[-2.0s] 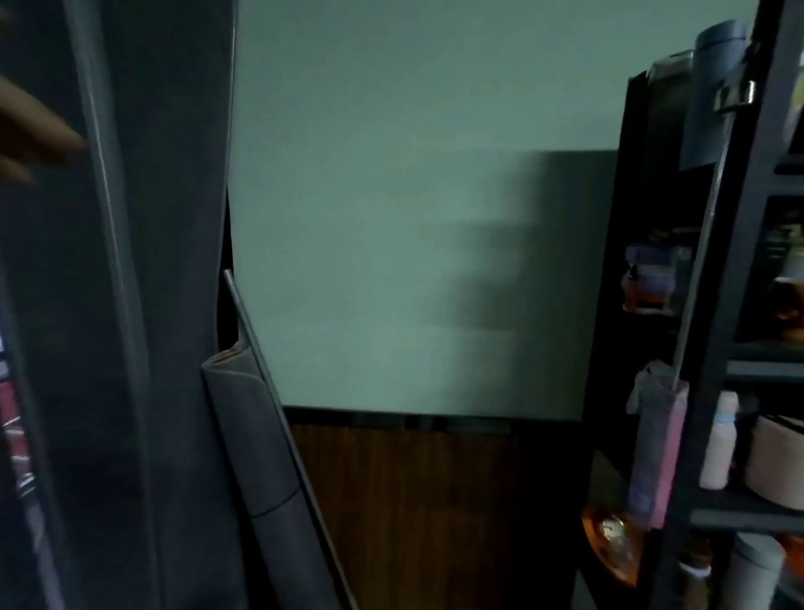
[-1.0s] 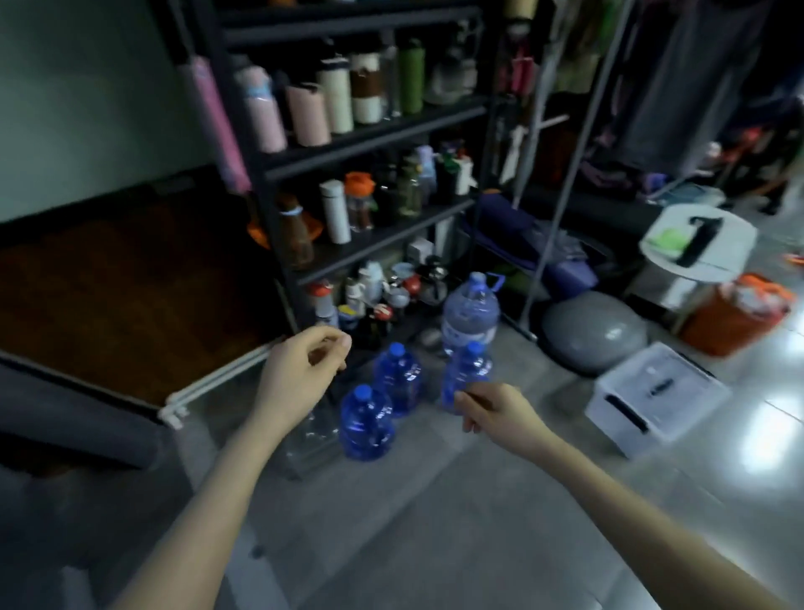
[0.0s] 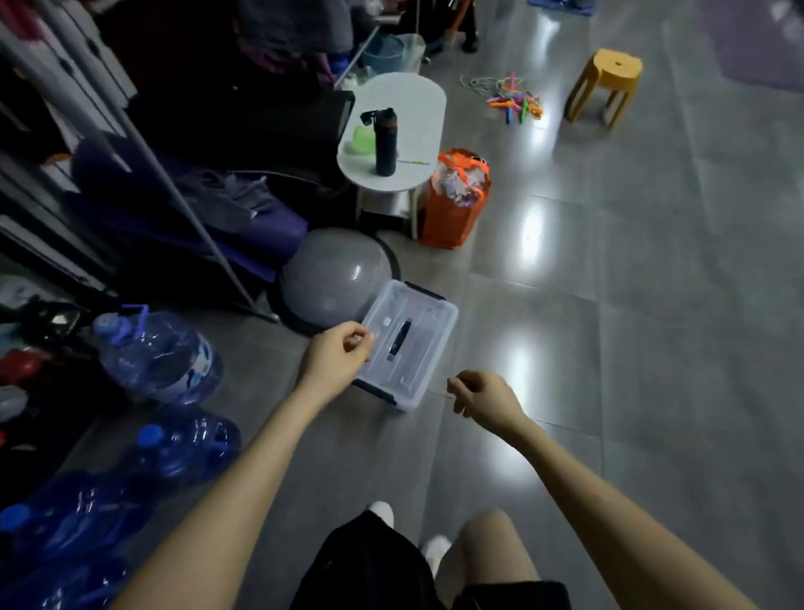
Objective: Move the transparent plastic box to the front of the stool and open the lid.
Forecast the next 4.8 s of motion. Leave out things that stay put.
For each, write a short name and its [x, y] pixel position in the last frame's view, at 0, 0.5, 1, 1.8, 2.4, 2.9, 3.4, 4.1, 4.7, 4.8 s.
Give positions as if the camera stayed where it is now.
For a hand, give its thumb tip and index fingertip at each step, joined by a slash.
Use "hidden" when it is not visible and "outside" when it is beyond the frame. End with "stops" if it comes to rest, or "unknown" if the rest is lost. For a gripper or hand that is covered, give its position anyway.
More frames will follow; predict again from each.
transparent plastic box: [401, 350] [401, 350] [401, 350] [400, 349] [453, 248] [546, 157] [591, 89] [592, 7] outside outside
transparent lid with black handle: [401, 340] [401, 340] [401, 340] [398, 338] [452, 230] [552, 131] [601, 63] outside outside outside
left hand: [370, 337]/[371, 344] [408, 274]/[409, 281] [385, 330]/[384, 340] [389, 368]/[363, 399] [418, 263]/[382, 270] [500, 143]/[471, 128] [548, 64]/[526, 54] outside outside outside
right hand: [451, 379]/[452, 398] [478, 254]/[489, 267] [436, 266]/[439, 267] [423, 310]/[415, 288] [494, 215]/[499, 189] [604, 142]/[631, 128] [647, 76]/[674, 66] outside outside outside

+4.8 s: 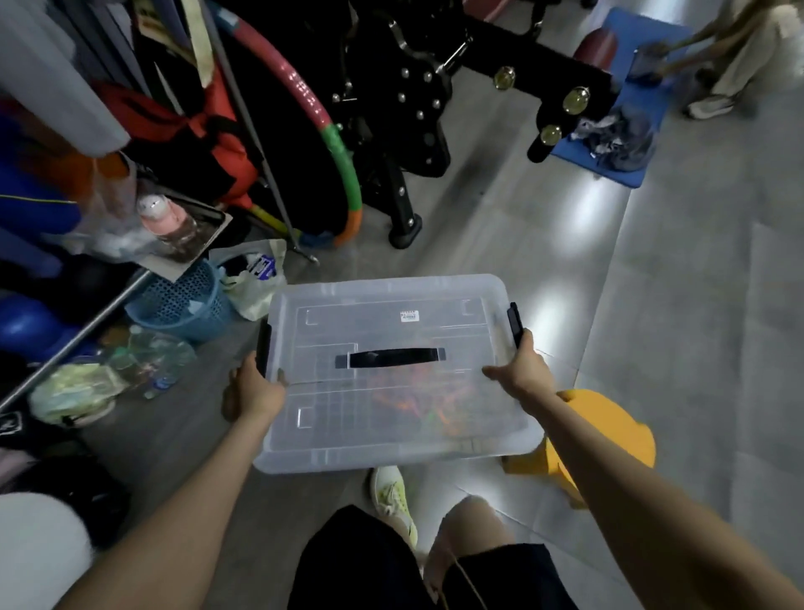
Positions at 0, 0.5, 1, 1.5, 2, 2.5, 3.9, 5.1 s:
transparent plastic box: [396, 375] [379, 286] [399, 323] [377, 391] [411, 405] [387, 435] [340, 462] [340, 462]
transparent lid with black handle: [393, 358] [373, 273] [394, 316] [372, 388] [405, 402] [381, 434] [330, 460] [330, 460]
left hand: [284, 372]/[270, 359] [292, 317]/[270, 320] [357, 386]/[328, 391] [352, 452]/[334, 461] [393, 474]/[378, 480] [378, 508]/[365, 514] [342, 556]/[334, 564] [383, 439]/[351, 432]
right hand: [480, 369]/[512, 344] [439, 256]/[449, 222] [437, 282]/[430, 250] [398, 347]/[393, 316] [430, 359]/[424, 328] [398, 388]/[381, 358] [379, 457]/[361, 454] [334, 381]/[328, 372]

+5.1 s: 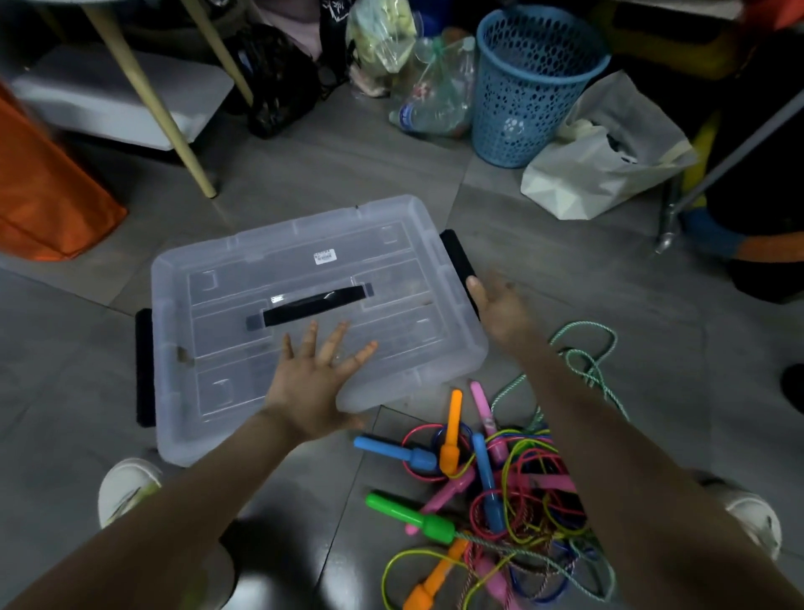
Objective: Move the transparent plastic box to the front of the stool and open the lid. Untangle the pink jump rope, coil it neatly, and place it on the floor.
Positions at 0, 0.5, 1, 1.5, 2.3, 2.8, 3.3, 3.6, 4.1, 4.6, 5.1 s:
transparent lid with black handle: [313, 307] [296, 295] [307, 179] [377, 204] [411, 225] stops
pink jump rope with striped cord: [496, 579] [496, 579] [496, 579] [496, 579] [496, 579] [496, 579] [520, 577] [701, 575] hidden hidden hidden
left hand: [367, 415]/[371, 332] [330, 397]/[351, 323] [320, 198]/[322, 159] [396, 240]/[400, 209] [517, 465]/[517, 452] [489, 513]/[480, 502] [480, 531]/[479, 524] [624, 547]/[612, 506] unknown
right hand: [471, 278]/[483, 270] [427, 404]/[434, 343] [417, 220]/[436, 193] [451, 247]/[463, 225] [567, 522]/[564, 507] [525, 574]/[535, 570] outside outside unknown

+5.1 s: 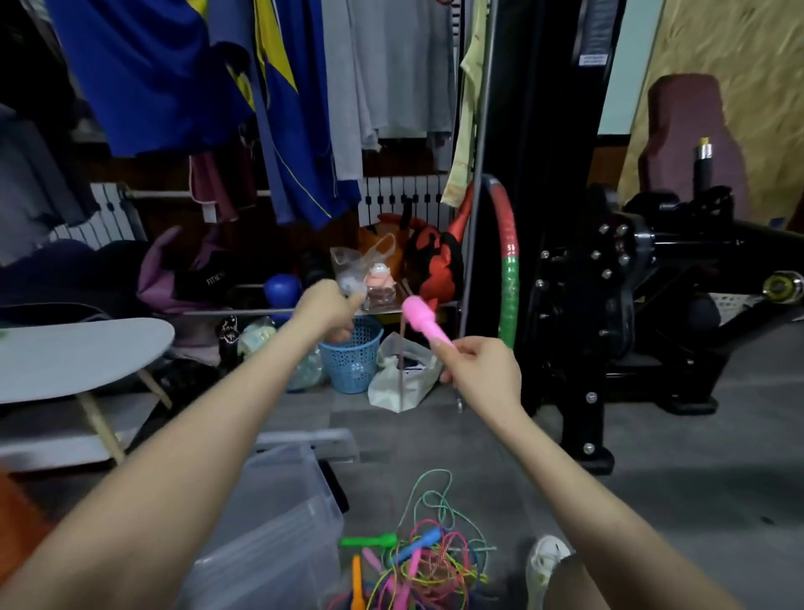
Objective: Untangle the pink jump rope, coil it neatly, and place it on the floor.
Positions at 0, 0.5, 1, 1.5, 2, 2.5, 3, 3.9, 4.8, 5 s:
pink jump rope with striped cord: [402, 321] [378, 375] [364, 334] [339, 373] [313, 415] [284, 481] [334, 441] [354, 421] [367, 482] [362, 501]
left hand: [364, 289]/[347, 320] [379, 357]/[391, 344] [322, 349]/[328, 349] [324, 393]/[337, 394] [238, 381]/[252, 377] [251, 391]/[256, 401] [306, 423]/[309, 427] [280, 482]/[283, 492] [375, 502]/[371, 505] [372, 492]/[370, 496]
right hand: [434, 337]/[437, 360] [406, 393]/[416, 361] [421, 377]/[422, 385] [385, 352]/[378, 361] [429, 480]/[425, 485] [303, 444]/[312, 446] [354, 415]/[355, 420] [392, 402]/[391, 420] [398, 407]/[412, 420] [365, 517]/[375, 514]

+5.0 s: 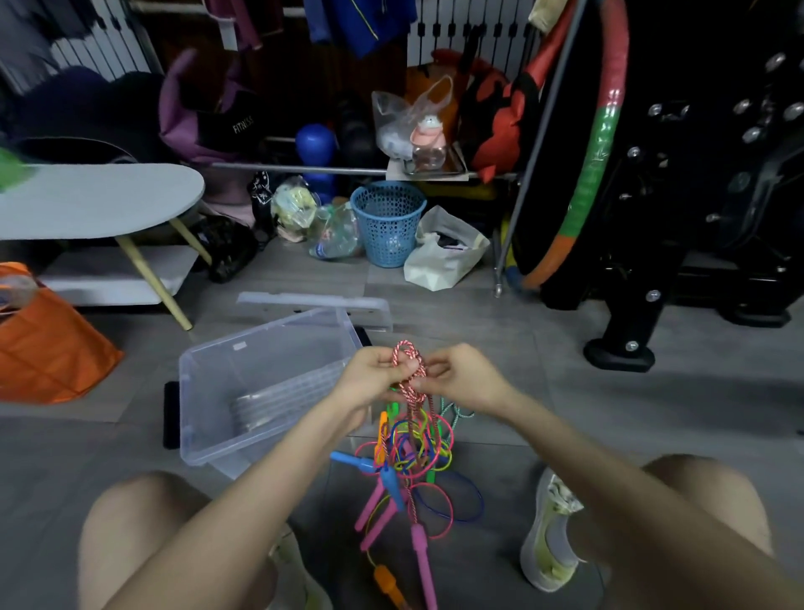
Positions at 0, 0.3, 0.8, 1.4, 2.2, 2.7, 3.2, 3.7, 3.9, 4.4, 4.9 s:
pink jump rope with striped cord: [410, 371] [409, 370] [450, 354] [469, 323] [442, 288] [449, 329] [406, 327] [418, 277] [421, 210] [482, 267] [448, 311]
tangle of colorful jump ropes: [408, 459] [408, 459] [425, 430] [426, 429] [427, 420] [417, 517] stops
left hand: [418, 364]/[417, 367] [386, 339]/[392, 351] [331, 338]/[334, 353] [466, 354]/[466, 345] [444, 251]/[443, 271] [429, 320]/[409, 335] [347, 242]/[348, 261] [349, 302]/[352, 316] [333, 250]/[338, 269] [375, 290]/[367, 276] [388, 273]/[396, 289]
right hand: [410, 386]/[419, 384] [432, 377]/[443, 385] [510, 321]/[519, 323] [479, 271]/[490, 267] [464, 280]/[466, 281] [495, 227]/[502, 247] [515, 341]/[519, 360] [468, 204]/[466, 220] [522, 180]/[517, 200] [480, 211]/[476, 228] [479, 353]/[487, 351]

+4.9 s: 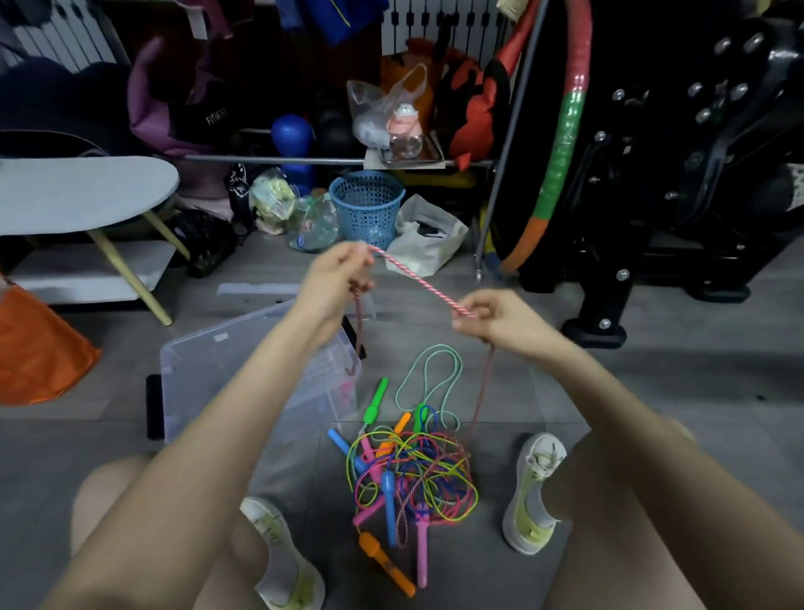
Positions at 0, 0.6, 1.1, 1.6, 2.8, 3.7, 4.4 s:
pink jump rope with striped cord: [421, 283] [448, 259] [438, 296] [418, 327] [441, 329] [452, 328] [443, 253]
tangle of colorful jump ropes: [408, 468] [408, 468] [408, 468] [394, 418] [431, 407] [446, 438] [408, 468]
left hand: [362, 249]/[370, 263] [422, 363]/[418, 343] [425, 307]/[429, 329] [424, 230]/[429, 256] [404, 313]/[412, 313] [431, 239]/[448, 258] [374, 323]/[388, 317]
right hand: [451, 323]/[459, 320] [463, 138]/[455, 160] [497, 212]/[500, 240] [421, 347]/[412, 352] [500, 336]/[504, 364] [491, 380]/[497, 393] [498, 180]/[488, 196]

